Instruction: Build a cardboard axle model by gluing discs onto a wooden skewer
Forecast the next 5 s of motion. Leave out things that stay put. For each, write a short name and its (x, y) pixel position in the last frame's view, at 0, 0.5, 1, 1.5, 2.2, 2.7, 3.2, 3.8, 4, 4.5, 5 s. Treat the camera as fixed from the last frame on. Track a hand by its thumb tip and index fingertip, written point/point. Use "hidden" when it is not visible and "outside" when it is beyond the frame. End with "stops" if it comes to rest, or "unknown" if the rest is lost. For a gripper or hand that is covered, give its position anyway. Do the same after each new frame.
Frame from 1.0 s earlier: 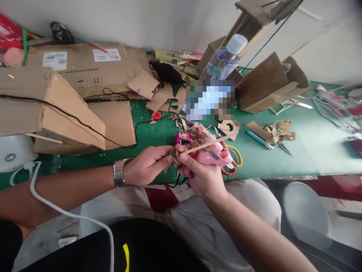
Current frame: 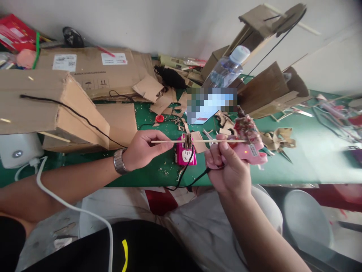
wooden skewer with cardboard discs: (187, 141) (177, 137) (185, 160) (182, 166) (179, 163) (181, 156) (182, 154) (181, 151) (182, 157) (179, 158) (178, 160)
pink hot glue gun: (247, 145) (239, 146) (250, 146) (237, 146) (208, 162) (211, 160) (209, 159) (255, 159) (234, 155) (218, 156) (213, 159)
left hand: (175, 144)/(170, 147) (168, 138)/(165, 139) (178, 158)/(184, 146) (179, 167)/(183, 162) (175, 165)/(181, 160) (179, 165)/(181, 159) (182, 163)/(180, 167) (183, 155)/(175, 162) (183, 159)/(176, 165) (182, 163)/(173, 165) (180, 162)/(172, 165)
right hand: (218, 140)/(219, 140) (208, 143)/(222, 145) (217, 140)/(221, 147) (210, 142)/(216, 147) (180, 165)/(186, 159) (183, 159)/(191, 155) (186, 157)/(190, 152) (217, 149)/(222, 151) (198, 151)/(199, 146) (181, 158)/(182, 157) (180, 160)/(180, 159)

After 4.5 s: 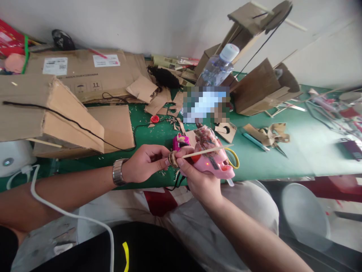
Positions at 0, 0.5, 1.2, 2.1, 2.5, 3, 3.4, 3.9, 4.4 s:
wooden skewer with cardboard discs: (174, 159) (172, 161) (168, 147) (164, 139) (163, 138) (172, 150) (175, 154) (175, 151) (174, 158)
pink hot glue gun: (212, 155) (207, 158) (243, 148) (230, 140) (217, 139) (230, 144) (230, 145) (218, 148) (205, 150)
left hand: (177, 163)/(169, 165) (175, 163)/(167, 165) (169, 148)/(166, 154) (164, 140)/(163, 147) (162, 140)/(163, 146) (172, 149)/(169, 161) (177, 153)/(172, 167) (173, 152)/(172, 155) (173, 158)/(171, 161)
right hand: (176, 158)/(177, 157) (174, 160)/(175, 159) (216, 147)/(220, 150) (215, 140)/(212, 143) (205, 140)/(200, 139) (203, 143)/(208, 142) (197, 144)/(203, 144) (186, 150)/(191, 145) (173, 161)/(182, 158)

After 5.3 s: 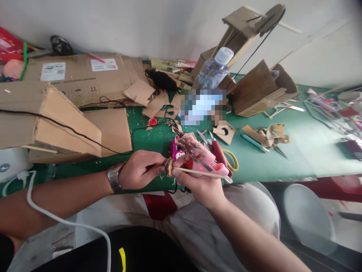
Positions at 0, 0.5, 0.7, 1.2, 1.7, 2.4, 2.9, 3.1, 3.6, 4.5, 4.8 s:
wooden skewer with cardboard discs: (169, 167) (171, 165) (170, 165) (172, 163) (169, 165) (168, 158) (164, 150) (164, 151) (169, 175) (171, 180) (170, 180)
pink hot glue gun: (200, 156) (199, 155) (202, 157) (203, 162) (195, 165) (200, 158) (202, 156) (203, 155) (195, 125) (170, 114) (169, 112)
left hand: (167, 167)/(165, 172) (164, 159)/(170, 160) (167, 161)/(171, 152) (166, 171)/(171, 161) (168, 170)/(170, 164) (165, 162)/(166, 157) (162, 155)/(163, 150) (163, 154)/(163, 152) (165, 180)/(166, 176) (165, 186)/(168, 180) (164, 185)/(167, 179)
right hand: (168, 171)/(176, 167) (175, 167)/(176, 148) (174, 167)/(178, 153) (174, 167)/(179, 160) (173, 167)/(178, 161) (175, 161)/(176, 156) (182, 160)/(183, 160) (185, 159)/(187, 157) (179, 129)/(186, 142) (163, 124)/(174, 128) (160, 121)/(172, 127)

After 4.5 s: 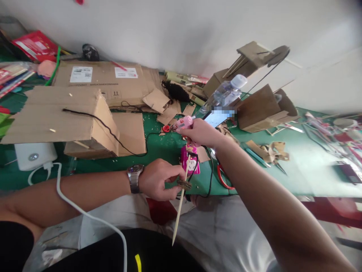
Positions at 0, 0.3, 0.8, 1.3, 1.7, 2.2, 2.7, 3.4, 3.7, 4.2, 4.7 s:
pink hot glue gun: (185, 124) (184, 122) (194, 126) (189, 127) (196, 129) (193, 129) (187, 130) (188, 127) (206, 129) (294, 159) (276, 156)
red bottle cap: (166, 128) (164, 127) (166, 133) (166, 133) (166, 133) (166, 133) (166, 133) (166, 130) (176, 123) (256, 140) (246, 154)
right hand: (177, 132)/(188, 137) (175, 129)/(186, 136) (184, 129)/(191, 140) (179, 132)/(189, 140) (193, 149)/(200, 143) (191, 154)/(196, 144) (181, 140)/(190, 144) (179, 136)/(191, 142) (195, 137)/(204, 144) (279, 162)/(280, 165) (264, 158)/(268, 163)

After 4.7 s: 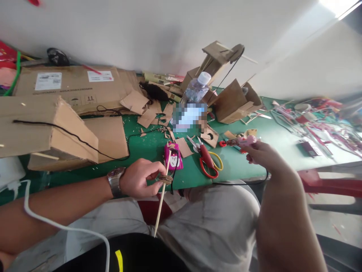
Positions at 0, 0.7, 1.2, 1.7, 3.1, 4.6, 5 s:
wooden skewer with cardboard discs: (165, 179) (165, 179) (165, 179) (165, 180) (165, 162) (164, 167) (167, 164)
pink hot glue gun: (247, 142) (254, 143) (249, 145) (238, 149) hidden (226, 150) (226, 150)
red bottle cap: (223, 144) (225, 136) stops
left hand: (159, 181)/(162, 179) (160, 181)/(161, 179) (160, 181)/(161, 180) (159, 181)/(162, 180) (162, 166)/(163, 162) (162, 170)/(164, 167) (167, 175)/(167, 169)
right hand: (238, 145)/(242, 149) (247, 145)/(250, 150) (243, 142)/(243, 145) (232, 144)/(229, 144) (212, 145)/(210, 145) (164, 173)/(163, 164) (169, 168)/(168, 161)

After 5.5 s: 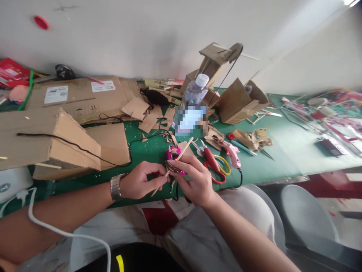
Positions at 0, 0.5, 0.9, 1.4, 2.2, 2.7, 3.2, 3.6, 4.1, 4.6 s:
wooden skewer with cardboard discs: (173, 168) (184, 157) (179, 157) (179, 159) (176, 159) (144, 149) (136, 156) (139, 137) (129, 139) (104, 159)
cardboard frame model with skewer pegs: (52, 141) (52, 141) (52, 141) (52, 140) (101, 157) (49, 212) stops
black string: (71, 143) (71, 143) (71, 143) (71, 143) (129, 152) (113, 166) (115, 169) (106, 167) hidden (93, 132)
left hand: (168, 177)/(165, 184) (169, 183)/(168, 182) (56, 195)/(22, 206) (76, 164)/(63, 161) (107, 183)/(97, 174) (37, 157)/(55, 147) (104, 151)/(105, 153) (81, 139)/(87, 141) unknown
right hand: (173, 170)/(167, 162) (186, 159)/(181, 154) (180, 161)/(177, 156) (180, 162)/(177, 156) (178, 163)/(176, 154) (148, 158)/(144, 142) (132, 170)/(143, 147) (135, 150)/(145, 135) (123, 146)/(135, 132) (109, 158)/(118, 147)

